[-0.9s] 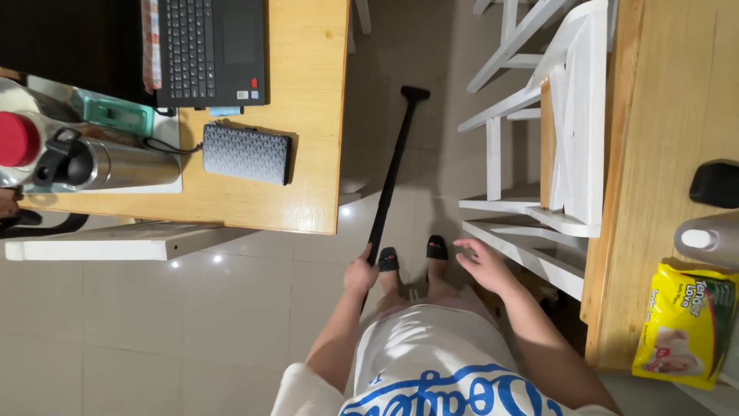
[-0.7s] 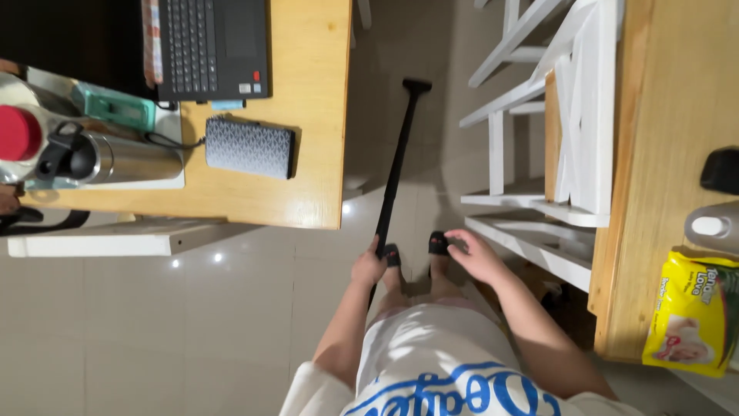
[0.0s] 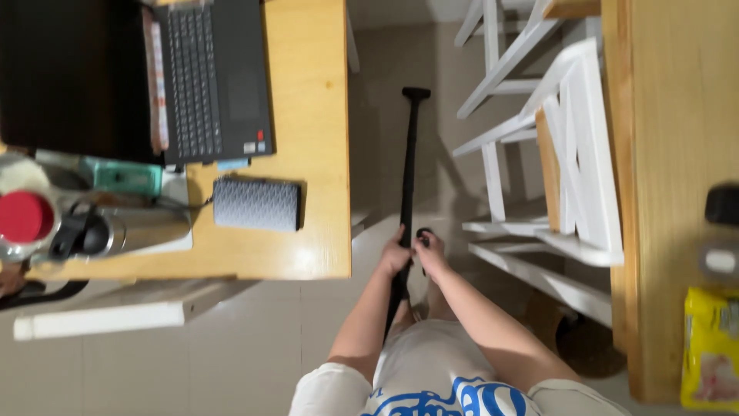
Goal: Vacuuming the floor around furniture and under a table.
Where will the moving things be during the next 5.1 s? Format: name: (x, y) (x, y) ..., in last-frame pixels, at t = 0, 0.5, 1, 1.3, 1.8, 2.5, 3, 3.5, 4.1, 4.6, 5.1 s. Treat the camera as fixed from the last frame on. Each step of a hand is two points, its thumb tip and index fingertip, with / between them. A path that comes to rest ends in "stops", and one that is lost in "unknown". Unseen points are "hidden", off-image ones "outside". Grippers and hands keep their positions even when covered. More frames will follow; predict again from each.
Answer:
black stick vacuum cleaner: (408, 202) (415, 149) (414, 158) (415, 176) (431, 158) (438, 169) (406, 196) (401, 193) (403, 143) (383, 183) (379, 150)
left hand: (414, 252)/(402, 224) (424, 199)/(412, 173) (414, 215)/(406, 198) (411, 239)/(406, 214) (434, 209)/(423, 179) (434, 220)/(427, 186) (391, 260)/(384, 234) (402, 243)/(390, 223) (413, 168)/(396, 156) (390, 221)/(377, 208) (387, 166)/(375, 159)
right hand: (412, 239)/(420, 233) (423, 178)/(433, 171) (430, 158)/(436, 149) (428, 162)/(434, 152) (428, 169)/(436, 159) (444, 176)/(451, 166) (419, 178)/(424, 167) (420, 168)/(425, 158) (420, 162)/(425, 152) (408, 171)/(411, 161) (422, 171)/(425, 162)

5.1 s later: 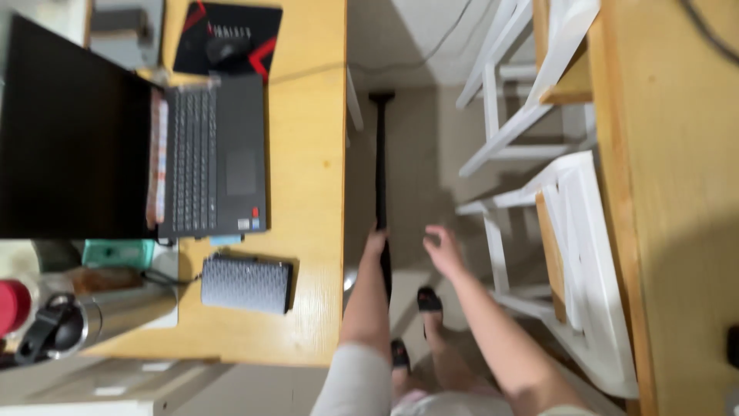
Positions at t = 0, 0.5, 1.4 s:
black stick vacuum cleaner: (381, 208) (375, 302) (376, 336)
left hand: (390, 225)/(377, 216) (376, 360)/(363, 333) (365, 397)/(356, 363)
right hand: (425, 236)/(428, 225) (428, 276)/(433, 265) (560, 305)/(594, 300)

